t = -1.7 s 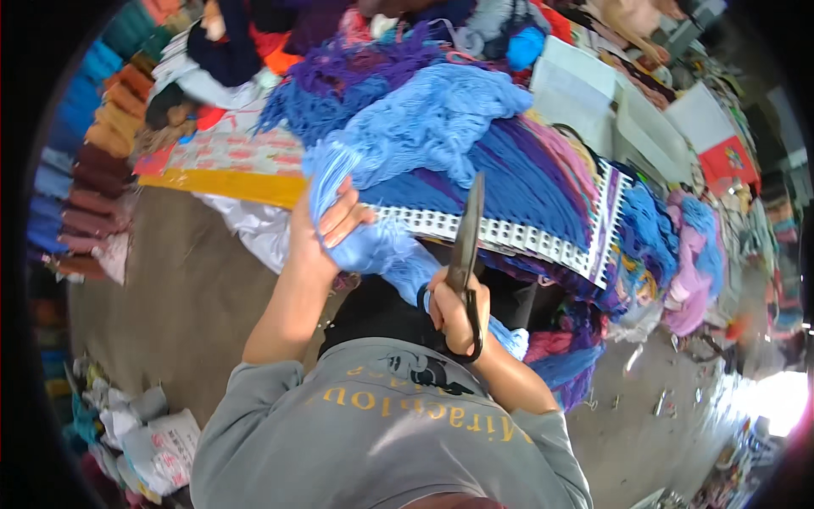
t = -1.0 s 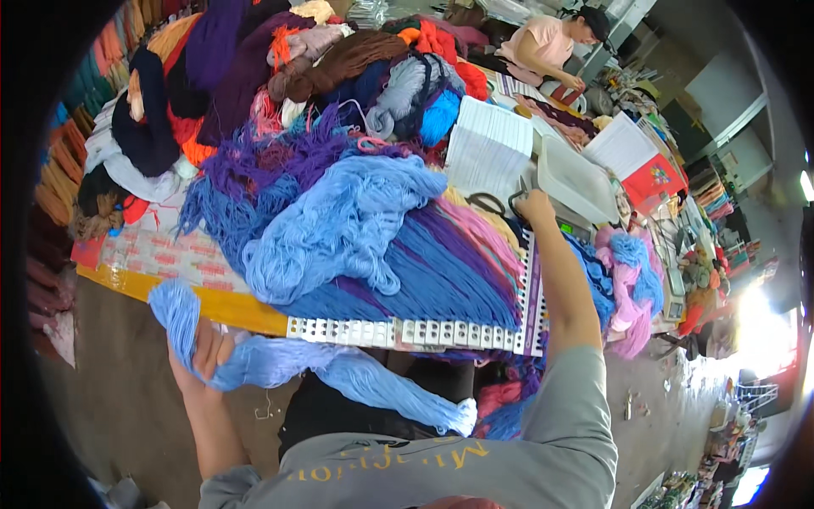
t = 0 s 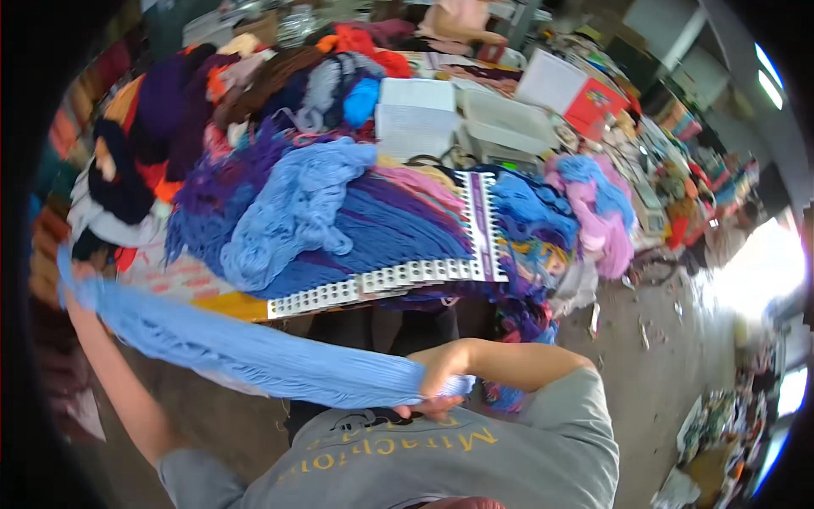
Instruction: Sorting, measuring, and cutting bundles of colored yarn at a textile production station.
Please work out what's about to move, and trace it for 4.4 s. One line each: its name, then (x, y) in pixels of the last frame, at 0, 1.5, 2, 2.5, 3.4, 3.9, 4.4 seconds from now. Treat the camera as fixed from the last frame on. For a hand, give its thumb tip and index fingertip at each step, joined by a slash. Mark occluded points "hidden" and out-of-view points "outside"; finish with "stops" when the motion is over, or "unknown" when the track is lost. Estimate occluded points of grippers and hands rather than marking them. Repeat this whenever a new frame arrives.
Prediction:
light blue yarn skein: (261, 356) (585, 174) (586, 178) (577, 175) stops
light blue yarn skein: (295, 207) (295, 207) (295, 207) (295, 207) (289, 185) (271, 60) (397, 60)
left hand: (59, 301)/(65, 284) (227, 411)/(229, 416) (245, 397)/(249, 405) (230, 432)/(235, 438) (263, 170)/(257, 153) unknown
right hand: (398, 401)/(397, 425) (541, 151)/(550, 153) (540, 173)/(547, 170) (483, 157)/(484, 143) (280, 113)/(283, 106) (238, 232)/(233, 231) outside

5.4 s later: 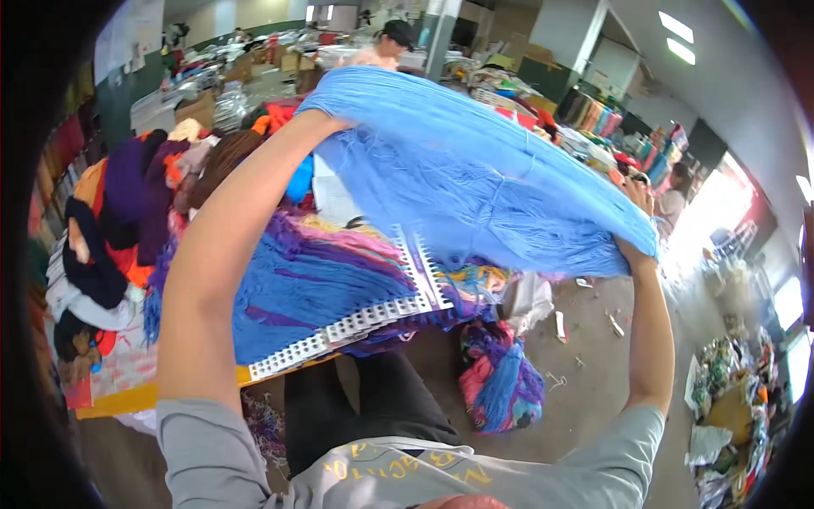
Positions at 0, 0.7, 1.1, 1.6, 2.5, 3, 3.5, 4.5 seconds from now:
large black-handled scissors: (394, 211) (394, 211) (394, 211) (394, 211) (394, 211) (393, 200) (460, 275) (412, 393)
light blue yarn skein: (483, 178) (527, 333) (511, 342) (513, 336) (397, 398) (395, 395) (377, 397) (404, 384)
left hand: (403, 99)/(413, 80) (515, 256)/(519, 307) (522, 318)/(522, 307) (478, 291)/(474, 284) (376, 391)/(381, 413) (364, 387)/(375, 404) (325, 351)/(349, 390) (389, 395)/(380, 410)
right hand: (625, 203)/(629, 182) (620, 277)/(583, 249) (563, 268)/(531, 259) (600, 265)/(569, 256) (412, 216)/(415, 213) (398, 207)/(411, 206) (462, 273)/(453, 280) (412, 407)/(414, 408)

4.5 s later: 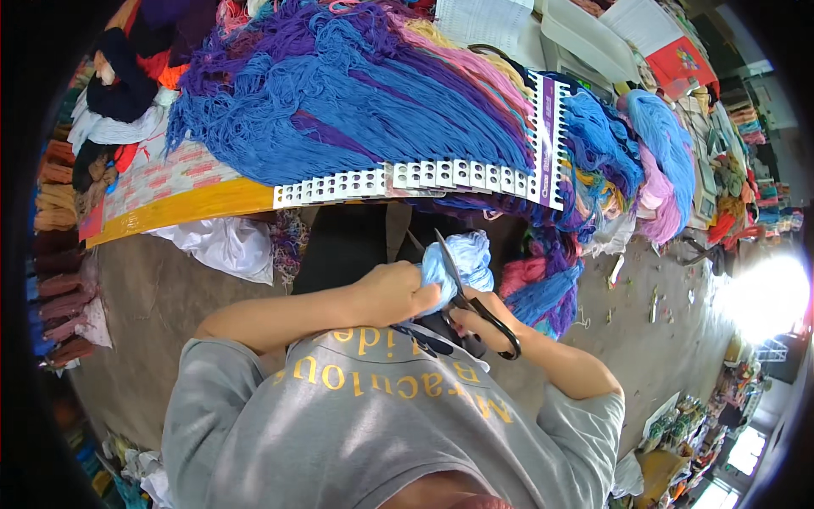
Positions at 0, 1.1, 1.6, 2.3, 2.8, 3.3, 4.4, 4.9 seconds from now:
large black-handled scissors: (463, 298) (545, 324) (517, 299) (489, 284) (560, 301) (457, 305) (346, 288) (330, 288)
light blue yarn skein: (455, 267) (493, 306) (304, 263) (291, 246) (355, 267) (309, 258) (255, 254) (244, 254)
left hand: (434, 290)/(414, 298) (489, 337)/(473, 334) (90, 280)/(82, 276) (93, 297)/(95, 286) (130, 238)/(132, 230) (133, 234)/(137, 228) (121, 239)/(124, 228) (115, 237)/(117, 226)
right hand: (454, 312)/(454, 311) (525, 332)/(522, 327) (510, 303)/(516, 291) (495, 290)/(492, 281) (548, 295)/(547, 297) (464, 319)/(468, 305) (359, 299)/(361, 287) (344, 297)/(346, 283)

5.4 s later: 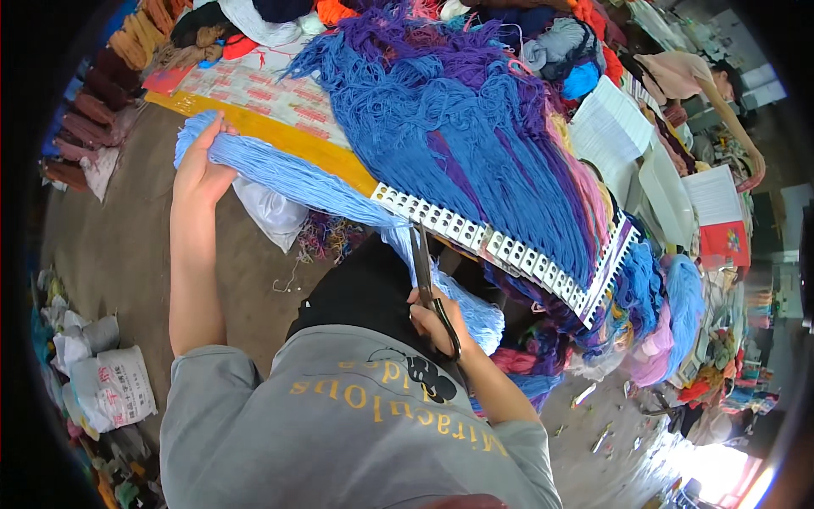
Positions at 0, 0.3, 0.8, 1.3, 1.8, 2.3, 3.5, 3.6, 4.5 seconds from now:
large black-handled scissors: (426, 288) (436, 298) (414, 302) (406, 304) (405, 302) (440, 293) (627, 186) (625, 187) (629, 196)
light blue yarn skein: (356, 206) (352, 215) (345, 223) (336, 225) (340, 226) (368, 205) (377, 249) (377, 248) (341, 236)
left hand: (219, 117)/(218, 122) (222, 113)/(224, 115) (222, 106)/(231, 101) (218, 100)/(229, 94) (223, 97)/(228, 97) (230, 111)/(233, 113) (306, 113)/(299, 109) (306, 113)/(298, 109) (220, 93)/(220, 93)
right hand: (414, 309)/(414, 302) (427, 318)/(421, 313) (407, 318)/(411, 312) (403, 324)/(407, 316) (401, 323)/(402, 312) (429, 317)/(422, 310) (623, 196)/(628, 200) (622, 195)/(626, 199) (451, 321)/(464, 293)

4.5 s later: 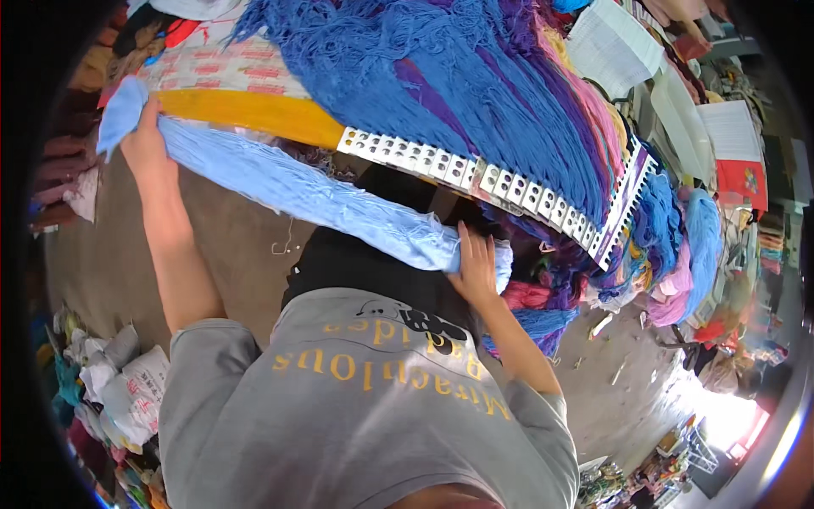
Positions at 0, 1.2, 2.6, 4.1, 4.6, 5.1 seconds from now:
light blue yarn skein: (312, 197) (442, 228) (474, 288) (474, 304) (566, 347) (595, 378)
thin bunch of light blue yarn strands: hidden hidden hidden hidden (365, 151) (187, 115)
left hand: (153, 92)/(155, 91) (552, 282)/(529, 281) (525, 248)/(518, 261) (522, 248)/(514, 266) (310, 67)/(293, 84) unknown
right hand: (452, 265)/(462, 233) (512, 297)/(522, 268) (515, 299)/(516, 282) (514, 313)/(505, 304) (634, 393)/(626, 400) (653, 427)/(669, 406)

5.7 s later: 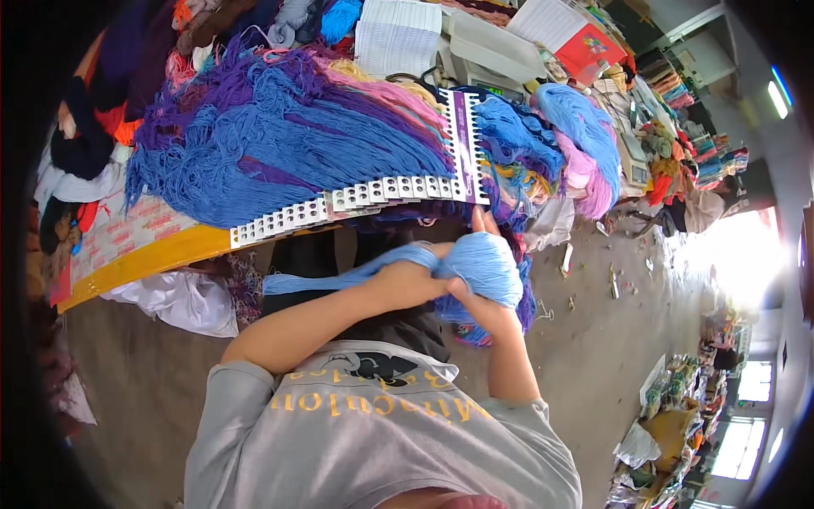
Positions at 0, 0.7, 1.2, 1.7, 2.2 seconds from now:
light blue yarn skein: (483, 270) (467, 283) (582, 255) (707, 107) (609, 136)
thin bunch of light blue yarn strands: (350, 276) (346, 270) (253, 259) (170, 319) (197, 319)
left hand: (458, 286)/(466, 260) (439, 284)/(459, 256) (171, 207)/(192, 191) (120, 302)/(127, 292) (142, 323)/(138, 323)
right hand: (443, 283)/(465, 226) (459, 300)/(453, 281) (674, 193)/(674, 192) (747, 76)/(753, 74) (574, 140)/(586, 149)

